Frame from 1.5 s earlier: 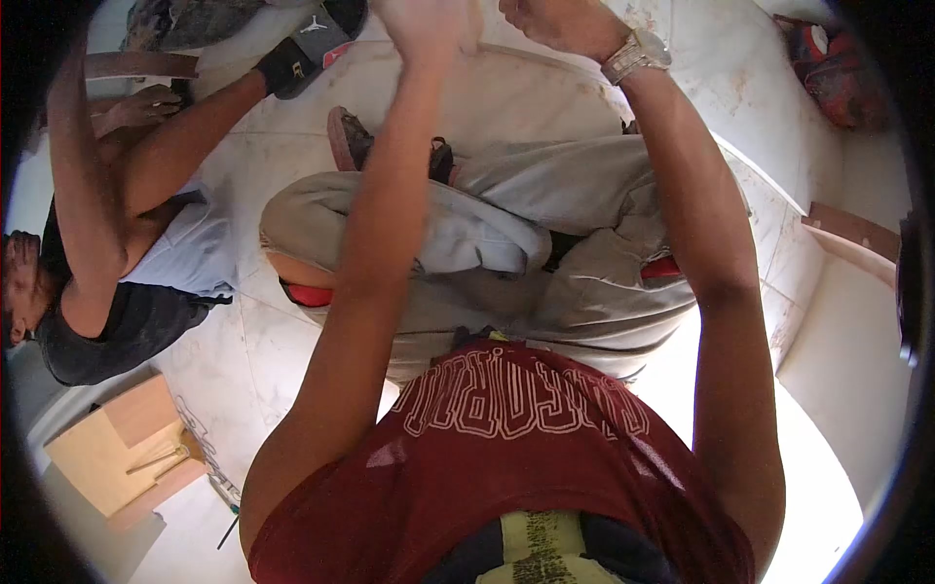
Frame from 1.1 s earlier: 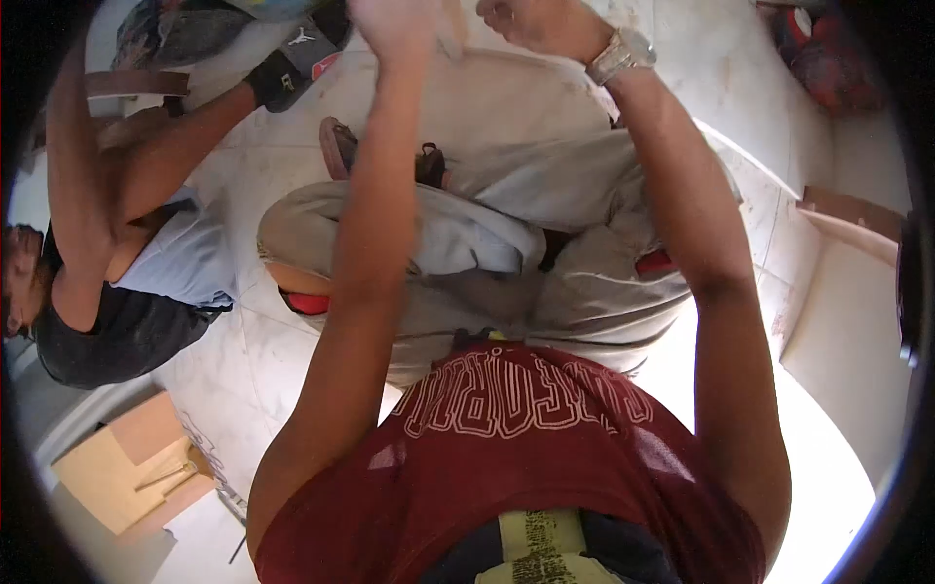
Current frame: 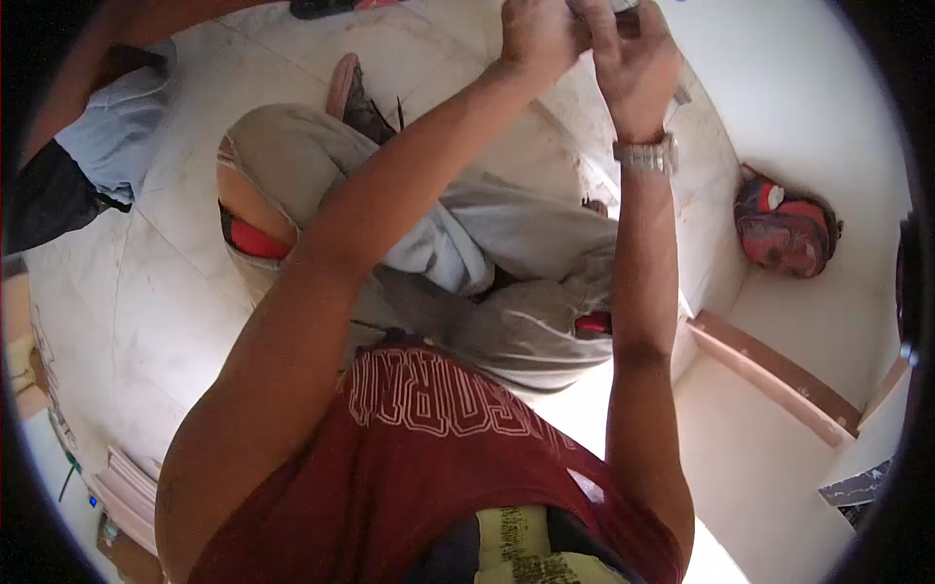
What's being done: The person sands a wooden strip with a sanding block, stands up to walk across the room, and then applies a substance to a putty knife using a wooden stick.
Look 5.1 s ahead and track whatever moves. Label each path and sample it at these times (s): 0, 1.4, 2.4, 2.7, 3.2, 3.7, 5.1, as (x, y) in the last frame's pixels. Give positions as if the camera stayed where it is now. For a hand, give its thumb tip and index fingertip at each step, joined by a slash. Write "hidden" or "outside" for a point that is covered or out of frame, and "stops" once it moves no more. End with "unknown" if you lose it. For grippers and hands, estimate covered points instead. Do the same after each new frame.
grey rectangular sanding block: (622, 9) (528, 38) (583, 3) (530, 28) (529, 51) hidden (515, 47)
left hand: outside (539, 25)/(538, 23) (583, 25)/outside (557, 39)/(538, 17) (537, 37)/(546, 28) (571, 10)/outside (525, 59)/(517, 48)
right hand: (569, 11)/(594, 15) (528, 50)/(547, 46) (561, 16)/(591, 24) (528, 40)/(559, 42) (529, 44)/(553, 45) (583, 18)/(596, 25) (508, 61)/(530, 61)

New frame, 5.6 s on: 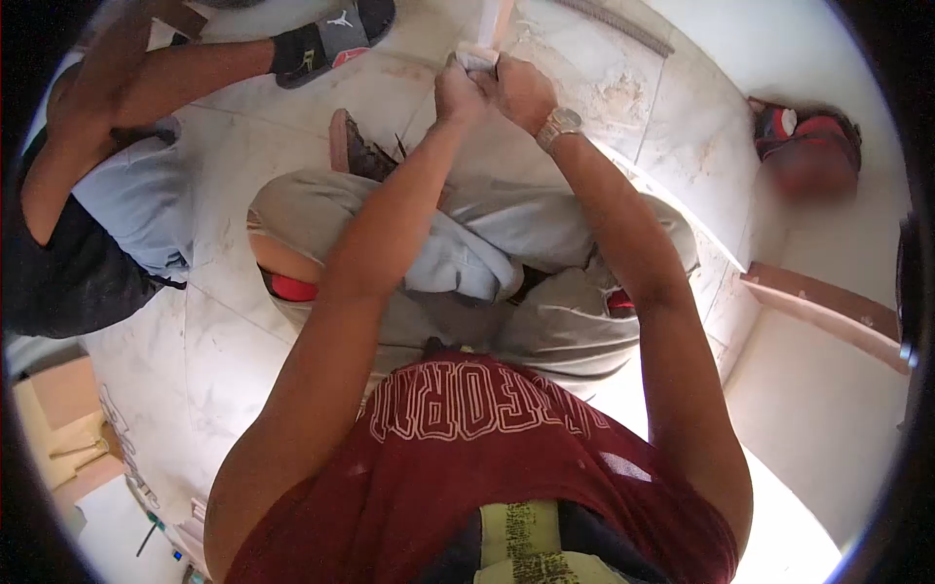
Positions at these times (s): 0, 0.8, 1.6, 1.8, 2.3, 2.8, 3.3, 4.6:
grey rectangular sanding block: (476, 58) outside hidden (475, 11) outside hidden hidden outside
left hand: (486, 64)/(481, 64) outside unknown
right hand: (473, 73)/(496, 63) (479, 18)/(515, 22) (601, 24)/(605, 36) (598, 33)/(603, 42) (586, 45)/(595, 52) (569, 56)/(579, 61) (563, 63)/(573, 66) (561, 78)/(568, 74)

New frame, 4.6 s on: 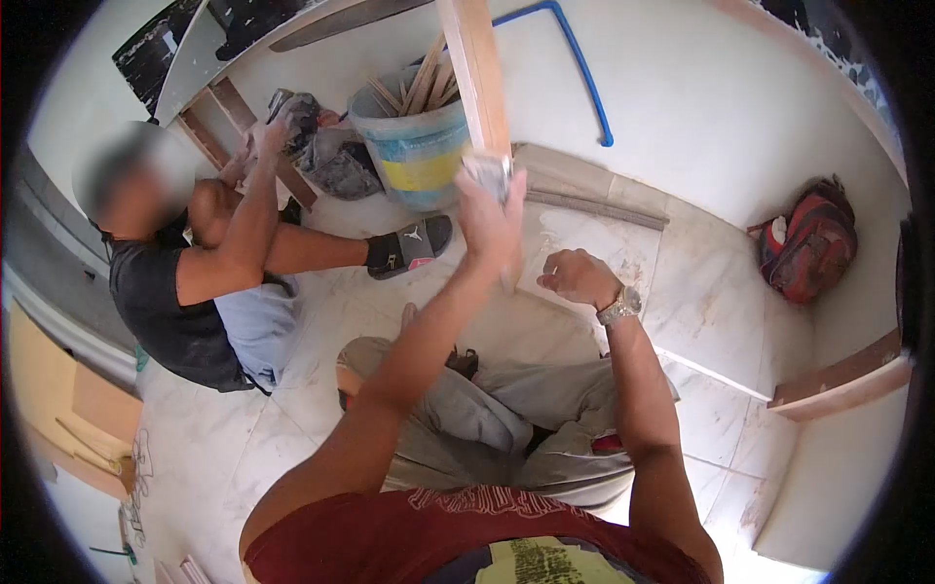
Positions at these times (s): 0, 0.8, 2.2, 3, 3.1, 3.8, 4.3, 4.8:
grey rectangular sanding block: (486, 174) hidden (596, 215) (602, 218) (600, 218) (589, 221) (585, 219) (562, 222)

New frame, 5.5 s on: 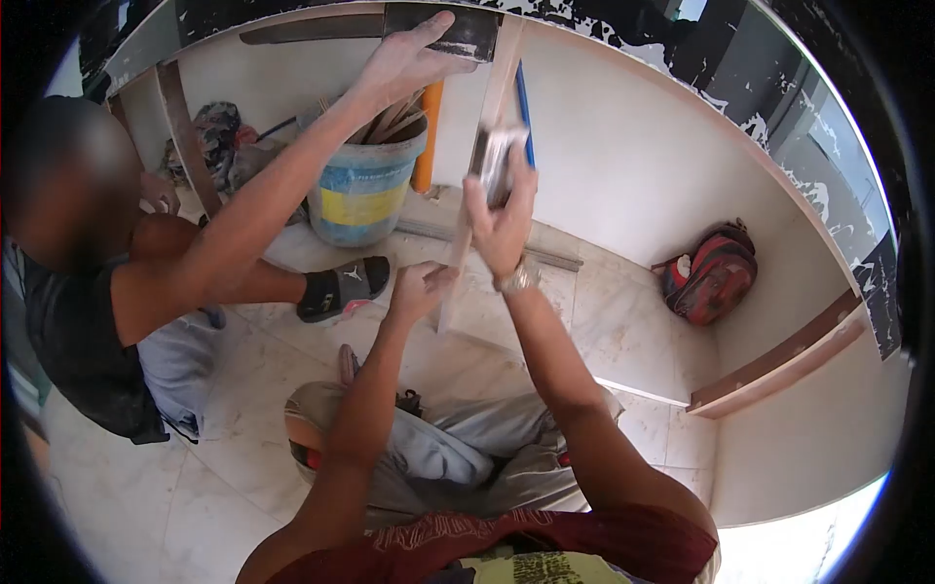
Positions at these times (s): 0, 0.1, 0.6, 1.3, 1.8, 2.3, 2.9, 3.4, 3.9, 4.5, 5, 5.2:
grey rectangular sanding block: (498, 164) (488, 194) (499, 168) (508, 92) (515, 72) (539, 215) (517, 212) (532, 92) (519, 106) (526, 89) stops
left hand: (455, 273)/(447, 276) (455, 273)/(447, 275) (453, 274)/(448, 276) (453, 274)/(449, 276) (453, 275)/(449, 277) (459, 228)/(460, 224) (480, 243)/(502, 216) (460, 242)/(460, 221) stops
right hand: (471, 179)/(522, 139) (467, 200)/(513, 161) (468, 172)/(518, 135) (477, 102)/(530, 60) (486, 92)/(535, 51) (574, 199)/(519, 181) (537, 214)/(509, 200) (518, 109)/(537, 97) (506, 121)/(537, 97) (504, 105)/(532, 86) (504, 121)/(532, 93) (504, 112)/(532, 87)

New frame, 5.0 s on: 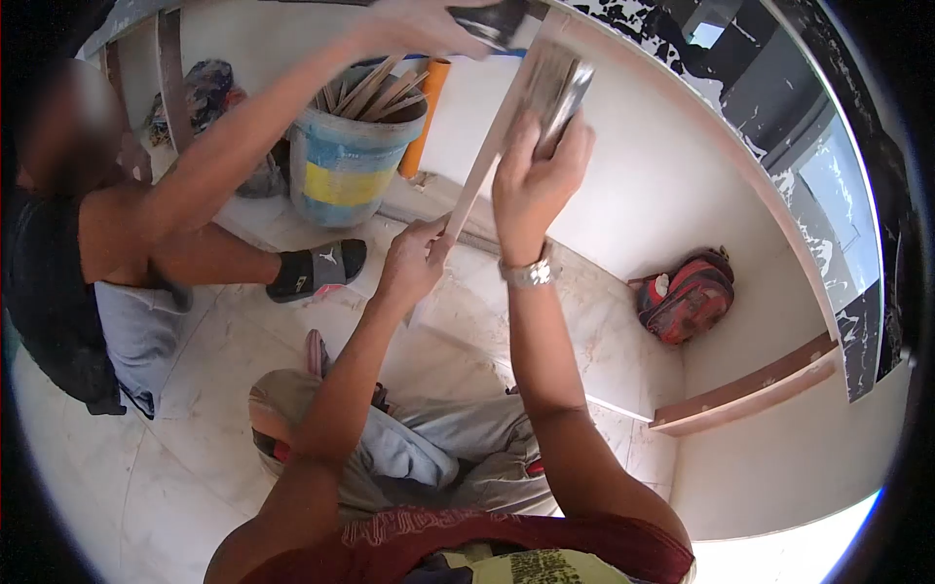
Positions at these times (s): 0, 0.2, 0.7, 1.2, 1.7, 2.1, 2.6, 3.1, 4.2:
grey rectangular sanding block: (554, 96) (554, 94) (508, 191) (509, 157) (487, 201) (444, 224) (448, 214) (469, 133) hidden
left hand: (446, 237)/(452, 215) (448, 236)/(453, 214) (448, 238)/(453, 217) (448, 236)/(451, 215) (464, 234)/(456, 204) (461, 235)/(452, 231) (469, 222)/(455, 214) (494, 159)/(465, 145) (521, 119)/(485, 120)
right hand: (528, 118)/(563, 95) (531, 110)/(564, 89) (492, 210)/(520, 188) (496, 196)/(522, 162) (476, 228)/(502, 191) (467, 298)/(472, 266) (568, 282)/(566, 268) (525, 288)/(521, 281) (497, 314)/(493, 303)

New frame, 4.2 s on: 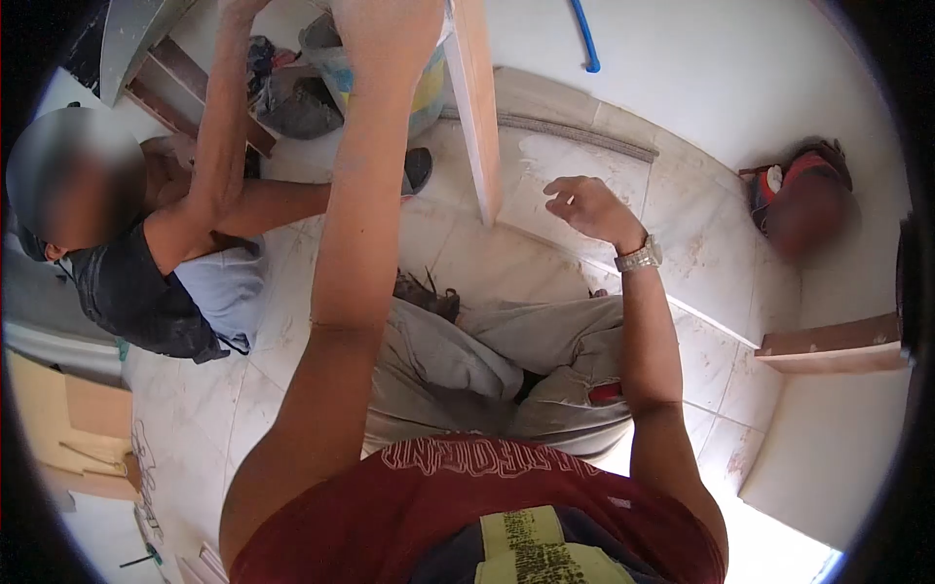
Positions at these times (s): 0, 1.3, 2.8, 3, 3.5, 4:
grey rectangular sanding block: hidden (438, 69) outside outside hidden hidden
left hand: outside (464, 72)/(437, 59) outside outside (445, 2)/(405, 18) (462, 97)/(430, 100)
right hand: (553, 208)/(552, 195) (542, 226)/(543, 212) (545, 225)/(546, 210) stops

